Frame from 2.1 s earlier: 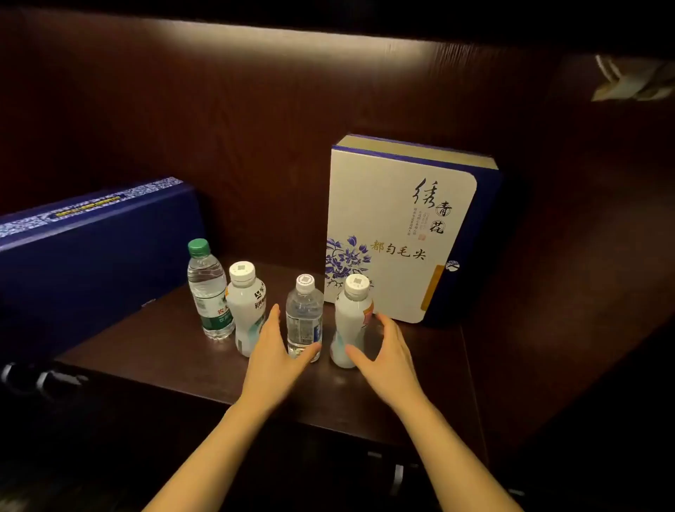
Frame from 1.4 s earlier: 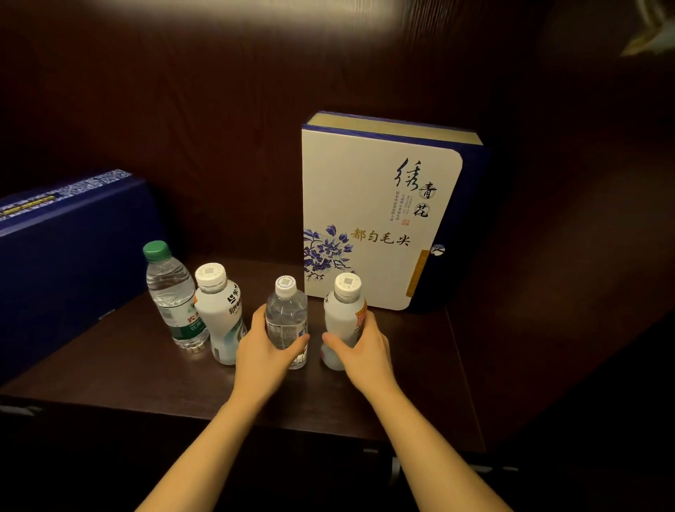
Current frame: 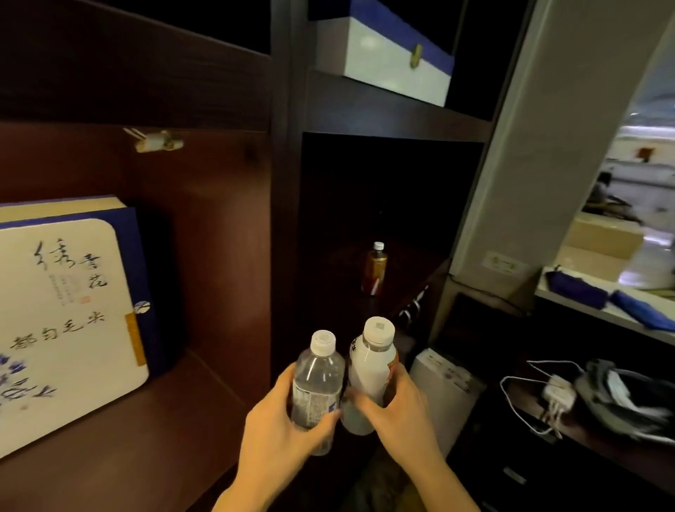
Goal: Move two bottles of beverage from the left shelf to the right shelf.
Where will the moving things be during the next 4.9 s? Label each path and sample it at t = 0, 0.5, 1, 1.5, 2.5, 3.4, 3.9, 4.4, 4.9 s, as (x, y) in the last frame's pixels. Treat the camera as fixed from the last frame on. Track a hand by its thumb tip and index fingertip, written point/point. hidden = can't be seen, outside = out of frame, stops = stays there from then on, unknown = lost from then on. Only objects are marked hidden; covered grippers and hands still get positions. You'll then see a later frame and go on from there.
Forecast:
clear water bottle with white cap: (317, 391) (369, 338) (352, 297) (331, 287) (322, 289) stops
white drink bottle: (370, 375) (425, 345) (402, 294) (367, 279) (349, 276) (355, 270) (355, 270) (355, 270) hidden
left hand: (341, 419)/(309, 358) (389, 355)/(357, 318) (370, 305)/(339, 286) (350, 291)/(321, 283) (339, 291)/(312, 282) (349, 285)/(306, 274) (364, 269)/(335, 246) (380, 248)/(343, 208) (179, 290)/(100, 236)
right hand: (344, 391)/(370, 359) (405, 354)/(425, 332) (391, 303)/(399, 289) (360, 289)/(364, 277) (346, 286)/(347, 273) (364, 279)/(370, 261) (396, 263)/(412, 239) (413, 255)/(440, 212) (306, 286)/(328, 208)

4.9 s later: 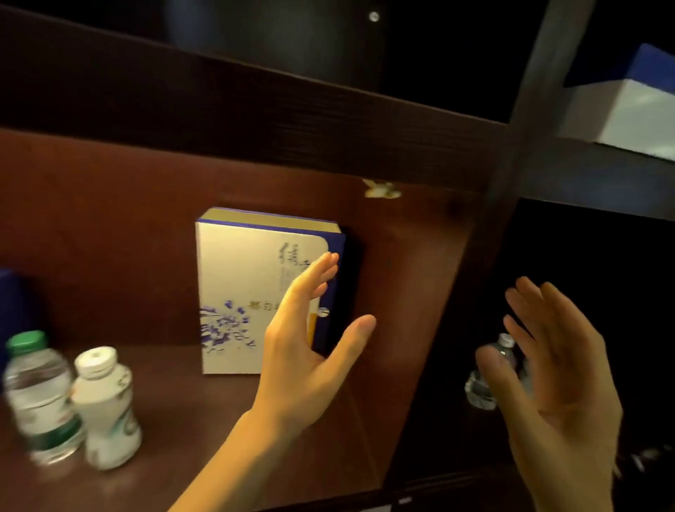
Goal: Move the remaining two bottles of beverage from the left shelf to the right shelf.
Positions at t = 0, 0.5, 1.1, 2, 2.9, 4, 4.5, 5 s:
water bottle with green cap: (42, 399) (42, 399) (42, 399) (40, 401) (95, 379) (493, 424) (503, 402) (470, 375)
white drink bottle: (105, 408) (105, 408) (105, 408) (117, 406) (222, 388) outside (618, 460) (546, 404)
left hand: (365, 314)/(330, 253) (14, 380)/outside (43, 414)/outside (75, 422)/(36, 405) (129, 423)/(111, 379) (514, 494)/(499, 426) (525, 448)/(501, 404) (485, 408)/(468, 386)
right hand: (483, 363)/(540, 287) (186, 390)/(229, 310) (114, 426)/(154, 369) (90, 443)/(115, 403) (191, 425)/(225, 373) outside/(646, 485) (575, 475)/(612, 447) (524, 420)/(537, 400)

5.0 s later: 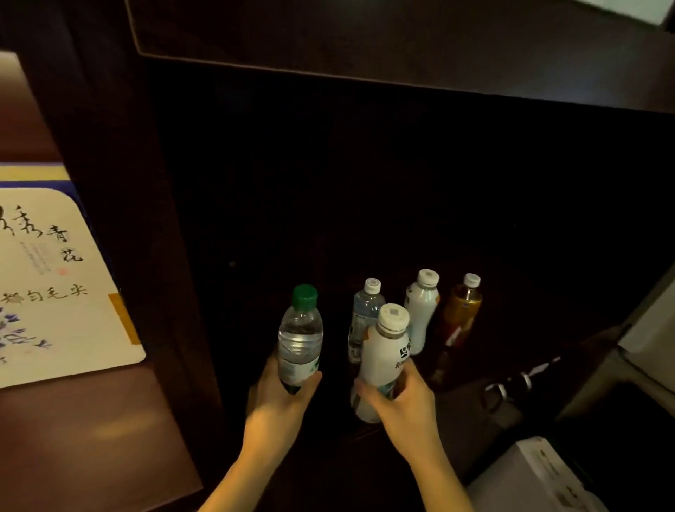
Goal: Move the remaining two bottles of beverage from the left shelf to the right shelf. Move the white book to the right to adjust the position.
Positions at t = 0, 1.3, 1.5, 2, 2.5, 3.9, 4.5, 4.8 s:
water bottle with green cap: (301, 340) (252, 335) (253, 334) (257, 339) (257, 339) hidden hidden hidden
white drink bottle: (382, 361) (319, 327) (319, 327) (320, 334) stops
left hand: (320, 375)/(300, 354) (280, 354)/(248, 340) (285, 355)/(244, 336) (297, 372)/(247, 339) (336, 413)/(296, 351) outside outside outside
right hand: (355, 385)/(377, 356) (302, 354)/(319, 327) (303, 353)/(318, 324) (334, 368)/(357, 327) (395, 426)/(443, 371) outside (51, 341)/(104, 294) (89, 314)/(153, 279)

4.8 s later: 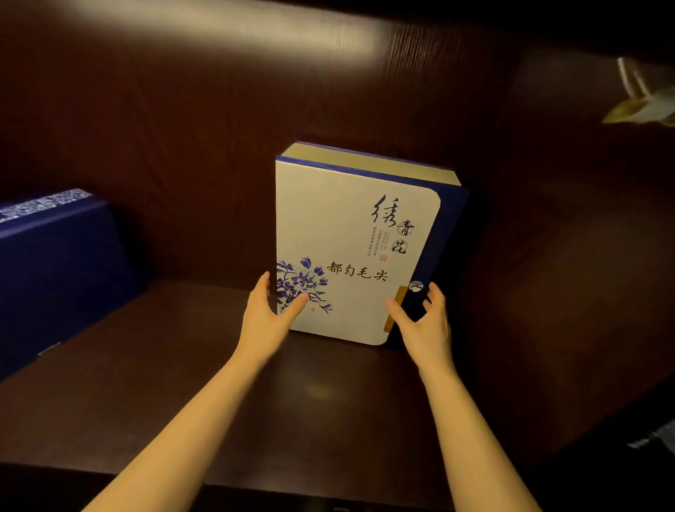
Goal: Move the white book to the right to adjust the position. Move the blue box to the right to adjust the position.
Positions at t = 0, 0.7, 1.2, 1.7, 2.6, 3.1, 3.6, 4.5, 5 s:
white book-shaped box with blue flowers: (359, 249) (357, 245) (352, 260) (349, 281) (351, 301) (355, 298) (357, 289) stops
left hand: (305, 295)/(266, 271) (304, 276)/(293, 269) (296, 291)/(287, 286) (288, 320)/(278, 311) (274, 355)/(265, 339) (273, 359)/(253, 326) (245, 377)/(213, 324) outside outside
right hand: (387, 301)/(431, 281) (389, 290)/(407, 285) (389, 304)/(408, 298) (392, 333)/(411, 327) (394, 366)/(413, 368) (394, 367)/(417, 365) (427, 408)/(480, 359) (193, 446)/(264, 339) (2, 388)/(87, 301)

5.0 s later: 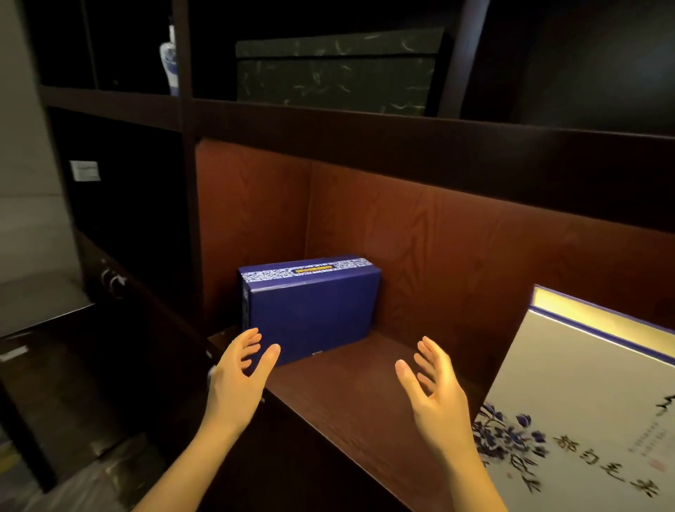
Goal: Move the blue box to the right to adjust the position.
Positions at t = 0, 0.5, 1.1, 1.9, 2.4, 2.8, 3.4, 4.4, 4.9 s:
blue box with patterned stripe: (311, 308) (311, 308) (309, 314) (296, 311) (299, 305) (294, 298) (292, 296) (343, 314) (348, 317)
left hand: (276, 348)/(258, 327) (267, 311)/(248, 302) (252, 275)/(246, 268) (260, 290)/(232, 289) (285, 299)/(252, 301) (268, 273)/(259, 279) (303, 271)/(302, 265) (331, 281)/(303, 272) (324, 264)/(314, 262)
right hand: (400, 365)/(421, 334) (372, 315)/(390, 302) (352, 276)/(370, 277) (334, 267)/(350, 266) (333, 264)/(339, 265) (331, 278)/(338, 270) (299, 322)/(316, 292) (394, 332)/(391, 310) (392, 345)/(408, 328)

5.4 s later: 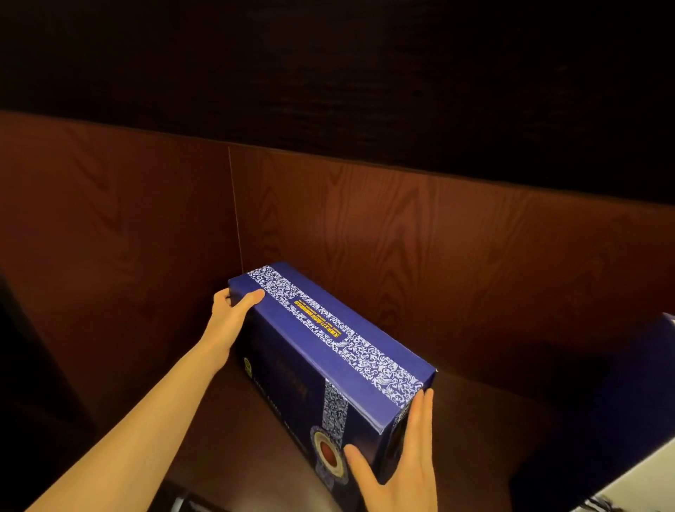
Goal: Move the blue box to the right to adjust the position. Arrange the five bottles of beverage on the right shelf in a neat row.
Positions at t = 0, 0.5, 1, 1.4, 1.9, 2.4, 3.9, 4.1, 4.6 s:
blue box with patterned stripe: (322, 375) (302, 366) (293, 363) (292, 362) (288, 367) (273, 381) hidden hidden hidden
left hand: (262, 291)/(238, 289) (238, 299)/(203, 299) (227, 302)/(185, 306) (226, 303)/(182, 308) (208, 320)/(160, 312) (181, 353)/(156, 312) unknown
right hand: (332, 469)/(404, 390) (358, 419)/(407, 351) (361, 397)/(394, 334) (361, 397)/(393, 335) (359, 408)/(407, 339) (380, 467)/(460, 370) unknown

